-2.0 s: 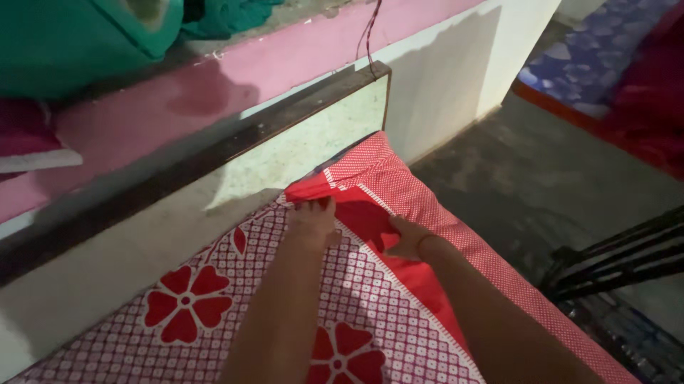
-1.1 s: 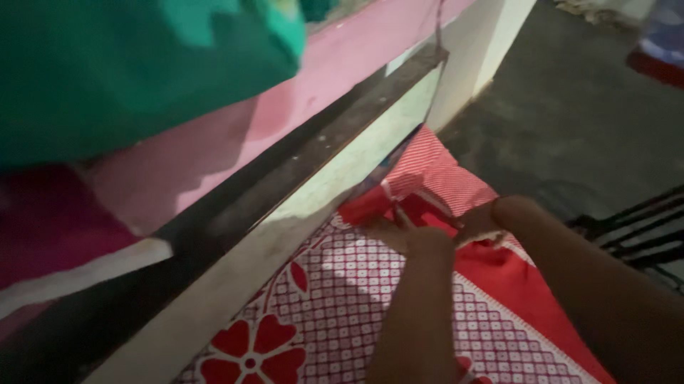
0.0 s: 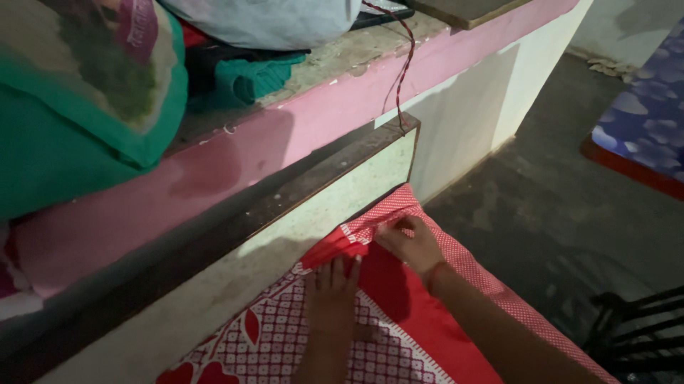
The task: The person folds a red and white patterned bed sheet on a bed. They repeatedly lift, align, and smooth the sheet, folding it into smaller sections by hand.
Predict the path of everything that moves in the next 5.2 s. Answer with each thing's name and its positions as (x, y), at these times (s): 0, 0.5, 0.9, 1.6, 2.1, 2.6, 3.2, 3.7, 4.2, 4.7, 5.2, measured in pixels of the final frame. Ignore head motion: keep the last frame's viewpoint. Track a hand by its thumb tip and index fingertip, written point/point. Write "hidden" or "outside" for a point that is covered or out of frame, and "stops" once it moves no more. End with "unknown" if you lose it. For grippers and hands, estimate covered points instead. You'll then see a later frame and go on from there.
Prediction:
red and white patterned bed sheet: (379, 304) (375, 299) (375, 306) (375, 306) (379, 299) (375, 305) (377, 307) (380, 306) (374, 307) (373, 315) (399, 326)
left hand: (369, 327)/(355, 256) (370, 340)/(353, 257) (367, 335)/(353, 254) (377, 329)/(364, 256) (387, 296)/(373, 233) (380, 268)/(374, 222) (382, 261)/(378, 224) (381, 269)/(365, 248) (382, 265)/(370, 234) (377, 290)/(360, 237) (371, 300)/(361, 257)
right hand: (385, 228)/(388, 224) (413, 218)/(407, 234) (398, 215)/(390, 237) (405, 190)/(391, 196) (404, 200)/(398, 218) (391, 213)/(392, 217) (390, 249)/(394, 241) (389, 246)/(386, 236) (385, 240)/(382, 231) (406, 261)/(394, 236) (437, 294)/(428, 248)

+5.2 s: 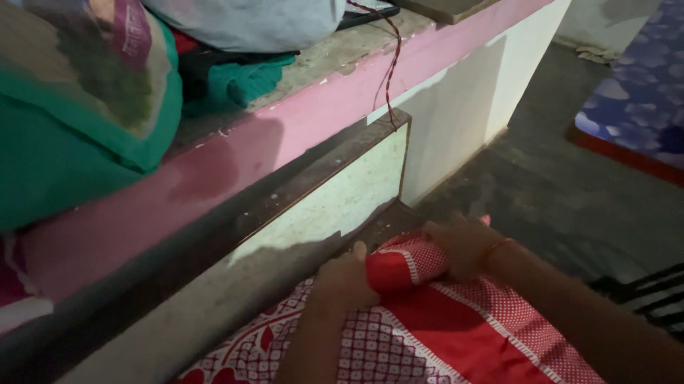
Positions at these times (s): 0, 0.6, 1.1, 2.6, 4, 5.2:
red and white patterned bed sheet: (406, 320) (416, 317) (411, 316) (400, 307) (452, 311) (416, 316)
left hand: (376, 298)/(360, 256) (367, 307)/(359, 264) (372, 305)/(369, 264) (403, 286)/(386, 231) (425, 290)/(430, 226) (374, 227)/(392, 210)
right hand: (440, 283)/(425, 239) (480, 250)/(451, 217) (395, 240)/(394, 239) (400, 272)/(413, 220) (454, 278)/(458, 249) (448, 305)/(465, 257)

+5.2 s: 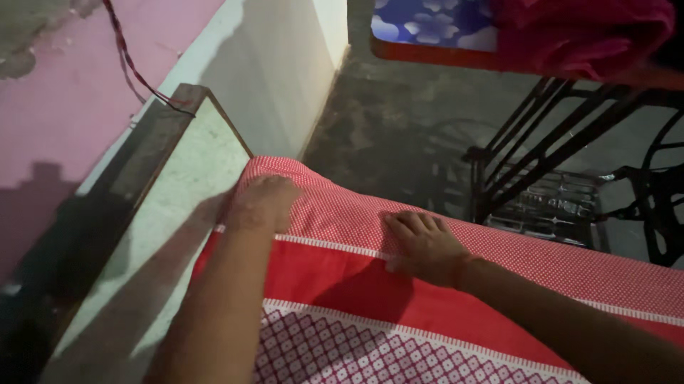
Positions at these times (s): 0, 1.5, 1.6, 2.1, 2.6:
red and white patterned bed sheet: (363, 293) (385, 288) (385, 297) (401, 325) (399, 321)
left hand: (287, 224)/(299, 196) (283, 199)/(295, 183) (272, 217)/(290, 187) (274, 302)/(274, 240) (256, 301)/(265, 259)
right hand: (387, 269)/(386, 214) (398, 274)/(388, 211) (399, 275)/(395, 227) (401, 268)/(389, 290) (398, 287)/(377, 269)

